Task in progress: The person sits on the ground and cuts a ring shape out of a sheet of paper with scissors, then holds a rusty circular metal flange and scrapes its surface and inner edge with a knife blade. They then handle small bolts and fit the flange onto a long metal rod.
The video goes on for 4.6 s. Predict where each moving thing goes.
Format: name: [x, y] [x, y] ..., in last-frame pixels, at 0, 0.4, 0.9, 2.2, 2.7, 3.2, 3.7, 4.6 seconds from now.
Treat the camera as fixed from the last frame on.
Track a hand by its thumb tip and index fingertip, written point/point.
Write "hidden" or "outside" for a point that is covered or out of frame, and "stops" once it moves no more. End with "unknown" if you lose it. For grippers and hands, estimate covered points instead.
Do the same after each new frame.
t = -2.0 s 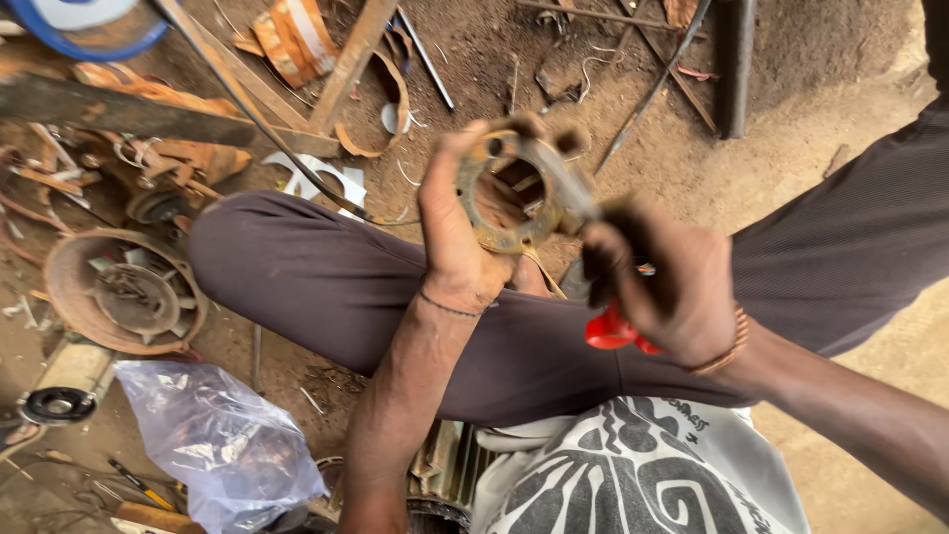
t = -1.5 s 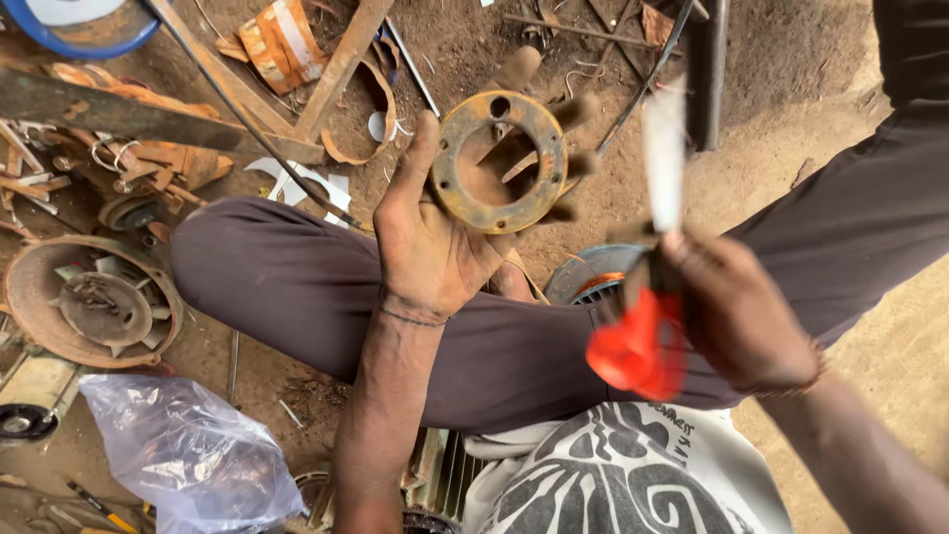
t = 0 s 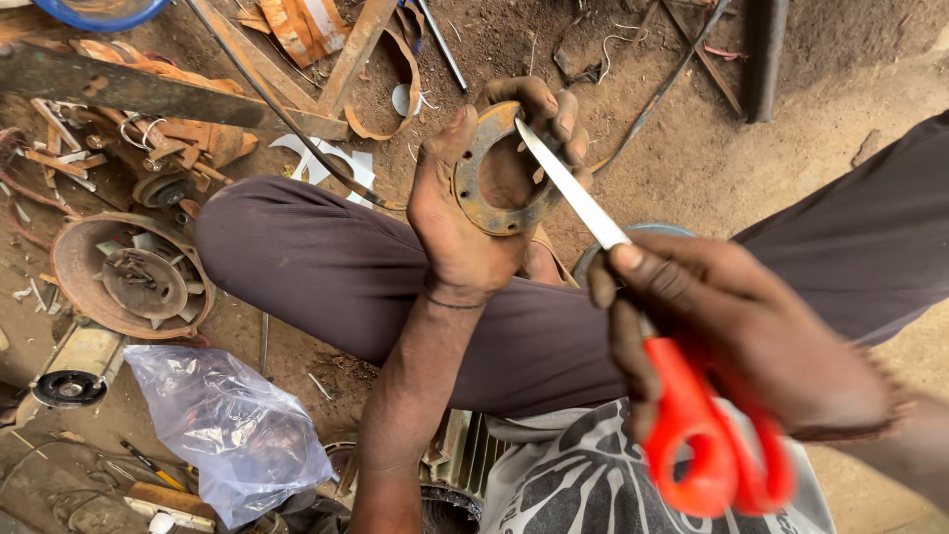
rusty circular metal flange: [504, 169] [511, 170] [501, 174] [493, 170] [499, 182] [483, 176] [499, 160] [505, 165]
red-handled scissors: [635, 282] [616, 288] [631, 290] [655, 271] [678, 268] [632, 267] [704, 256] [690, 287]
left hand: [452, 118]/[537, 122] [466, 121]/[544, 122] [453, 120]/[535, 118] [429, 102]/[546, 100] [460, 109]/[553, 123] [434, 107]/[529, 119] [434, 105]/[544, 78] [429, 94]/[559, 112]
right hand: [642, 249]/[603, 306] [625, 261]/[591, 311] [631, 263]/[591, 318] [647, 255]/[616, 290] [631, 243]/[637, 288] [621, 262]/[630, 296] [691, 252]/[675, 283] [689, 259]/[646, 307]

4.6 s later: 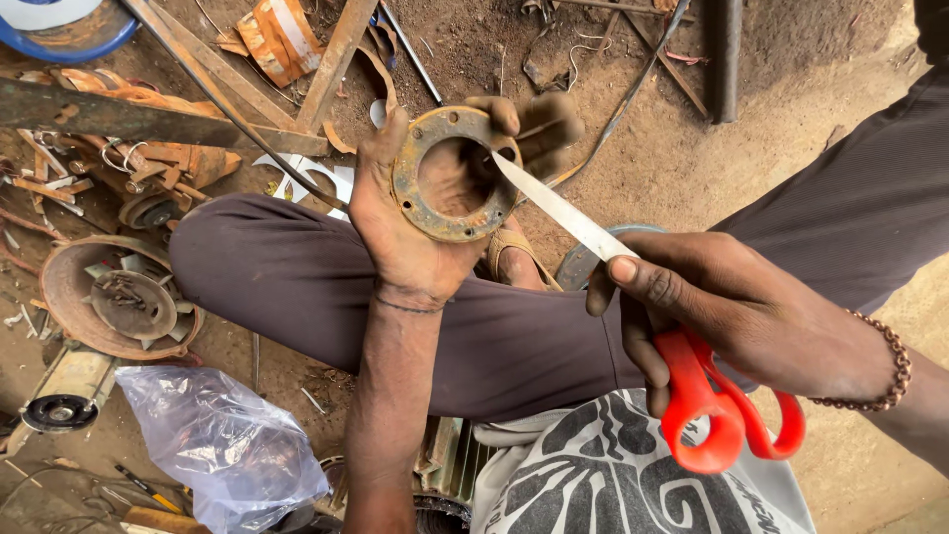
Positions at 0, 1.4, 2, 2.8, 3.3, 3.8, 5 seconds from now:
rusty circular metal flange: [457, 174] [435, 178] [434, 187] [415, 178] [401, 186] [414, 210] [448, 210]
red-handled scissors: [638, 282] [556, 295] [621, 287] [582, 275] [605, 339] [618, 314] [632, 275]
left hand: [380, 109]/[505, 121] [368, 133]/[428, 139] [368, 139]/[457, 136] [339, 131]/[416, 104] [320, 151]/[409, 99] [339, 177]/[457, 160] [396, 204]/[484, 139]
right hand: [633, 255]/[601, 303] [554, 282]/[533, 312] [617, 270]/[601, 315] [581, 280]/[569, 316] [608, 314]/[578, 370] [600, 294]/[595, 341] [629, 298]/[618, 230]

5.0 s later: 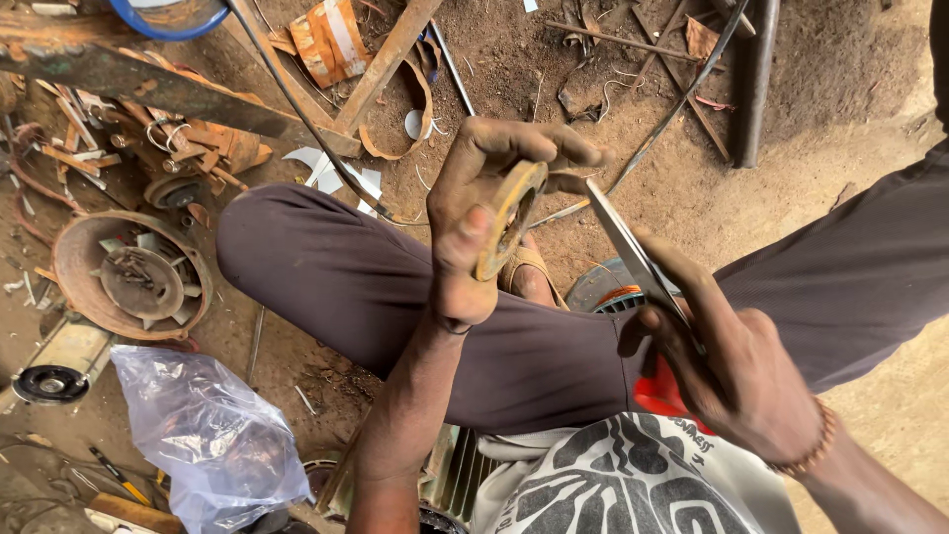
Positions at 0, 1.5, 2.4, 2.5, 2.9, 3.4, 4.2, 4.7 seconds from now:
rusty circular metal flange: [512, 218] [600, 208] [528, 206] [527, 205] [528, 214] [527, 213] [558, 194] [517, 205]
red-handled scissors: [660, 301] [651, 206] [641, 308] [636, 306] [629, 295] [580, 305] [645, 234] [639, 319]
left hand: [470, 207]/[549, 157] [606, 224]/[601, 107] [481, 144]/[562, 141] [483, 149]/[561, 151] [497, 158]/[556, 178] [491, 168]/[542, 183] [462, 160]/[566, 89] [460, 167]/[512, 181]
right hand: [656, 323]/[650, 258] [636, 200]/[629, 156] [643, 288]/[595, 291] [639, 284]/[589, 296] [635, 269]/[583, 289] [574, 298]/[553, 298] [605, 219]/[624, 184] [637, 294]/[613, 315]

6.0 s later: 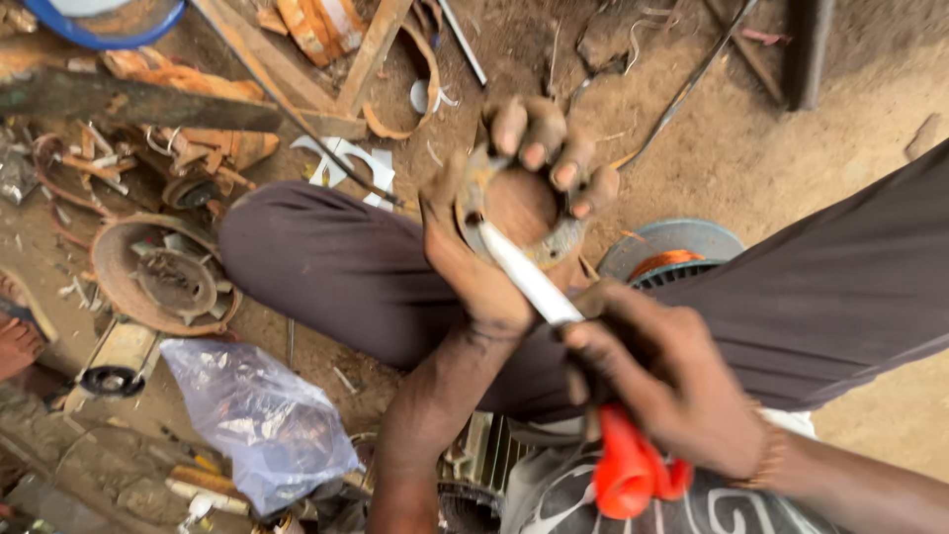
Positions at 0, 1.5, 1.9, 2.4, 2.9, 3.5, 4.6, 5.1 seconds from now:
rusty circular metal flange: [519, 206] [533, 202] [509, 194] [510, 199] [497, 191] [488, 200] [487, 207] [479, 206]
red-handled scissors: [578, 338] [630, 310] [599, 312] [612, 307] [570, 312] [593, 334] [579, 322] [574, 317]
left hand: [454, 157]/[504, 173] [485, 135]/[528, 170] [458, 142]/[504, 166] [459, 148]/[505, 171] [441, 149]/[486, 157] [420, 149]/[470, 172] [423, 160]/[477, 180] [408, 159]/[461, 180]
right hand: [583, 338]/[580, 349] [602, 296]/[605, 303] [573, 293]/[569, 314] [578, 290]/[587, 302] [544, 296]/[577, 318] [568, 307]/[554, 330] [541, 300]/[552, 319] [550, 301]/[553, 315]

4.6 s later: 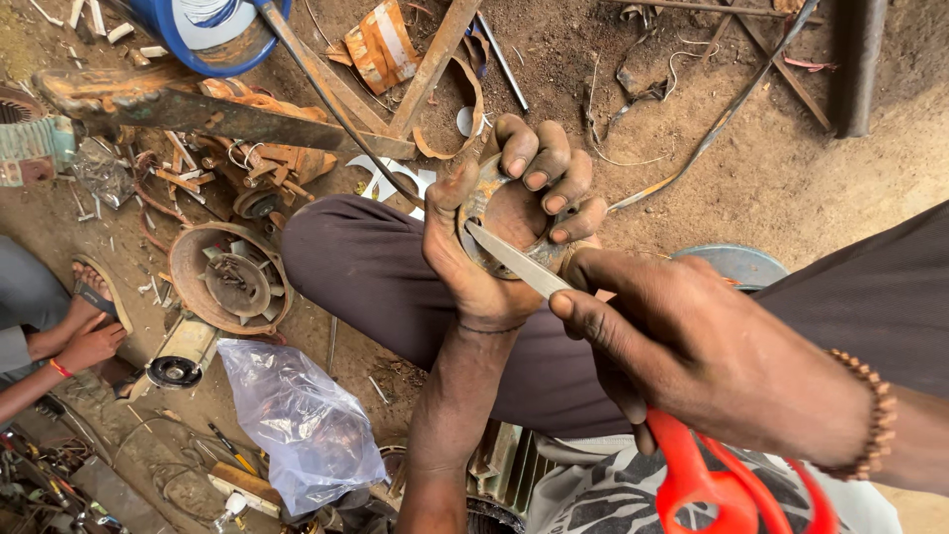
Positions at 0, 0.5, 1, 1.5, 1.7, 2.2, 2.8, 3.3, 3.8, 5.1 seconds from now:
rusty circular metal flange: [512, 215] [504, 213] [517, 232] [547, 247] [555, 250] [574, 260] [558, 222] [545, 230] [528, 230] [510, 237]
red-handled scissors: [596, 329] [594, 326] [615, 343] [647, 309] [668, 290] [692, 230] [649, 337] [627, 338] [596, 355] [596, 367]
left hand: [454, 170]/[503, 190] [441, 168]/[488, 189] [463, 181]/[520, 214] [524, 188]/[563, 233] [535, 184]/[581, 226] [572, 188]/[610, 233] [513, 143]/[539, 196] [517, 156]/[527, 201] [479, 168]/[500, 196] [465, 189]/[483, 219]
right hand: [559, 304]/[571, 326] [571, 309]/[575, 324] [578, 331]/[589, 326] [621, 327]/[607, 289] [683, 311]/[622, 250] [729, 249]/[660, 186] [618, 316]/[640, 356] [593, 315]/[608, 351] [578, 340]/[610, 381] [567, 336]/[591, 382]

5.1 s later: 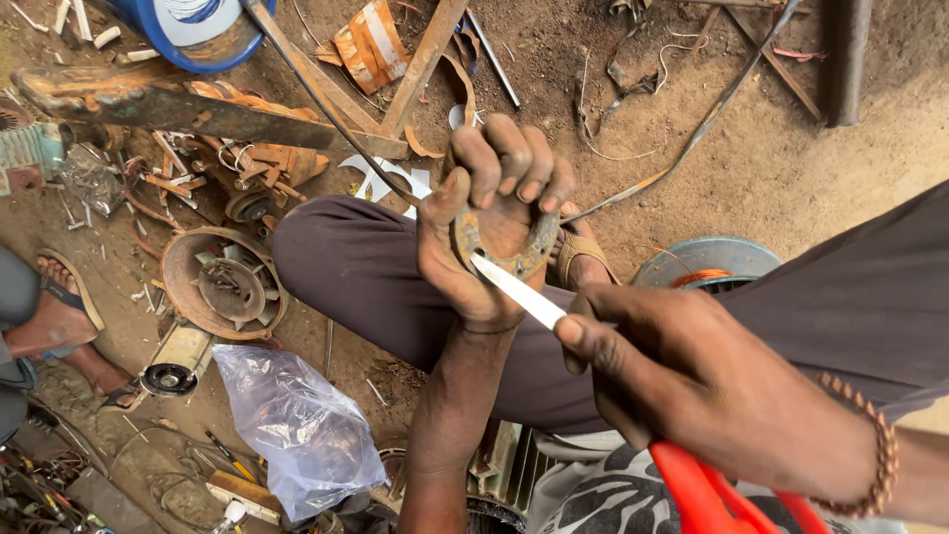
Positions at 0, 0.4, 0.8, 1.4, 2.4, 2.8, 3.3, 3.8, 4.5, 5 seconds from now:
rusty circular metal flange: [506, 227] [503, 226] [501, 223] [474, 236] [492, 240] [490, 241] [483, 242] [488, 251] [460, 243] [506, 191]
red-handled scissors: [596, 356] [603, 351] [590, 356] [570, 382] [599, 377] [604, 382] [582, 389] [586, 400] [618, 333] [600, 215]
left hand: [459, 178]/[478, 209] [455, 177]/[477, 206] [453, 177]/[472, 207] [410, 210]/[437, 220] [448, 218]/[469, 225] [446, 217]/[468, 223] [433, 224]/[456, 230] [426, 239]/[453, 232] [389, 245]/[423, 244] [456, 202]/[486, 143]
right hand: [566, 326]/[591, 372] [574, 329]/[604, 375] [572, 334]/[589, 377] [552, 363]/[568, 406] [572, 355]/[596, 402] [585, 363]/[612, 408] [565, 371]/[590, 417] [576, 388]/[598, 431] [580, 309]/[579, 336] [546, 204]/[558, 186]

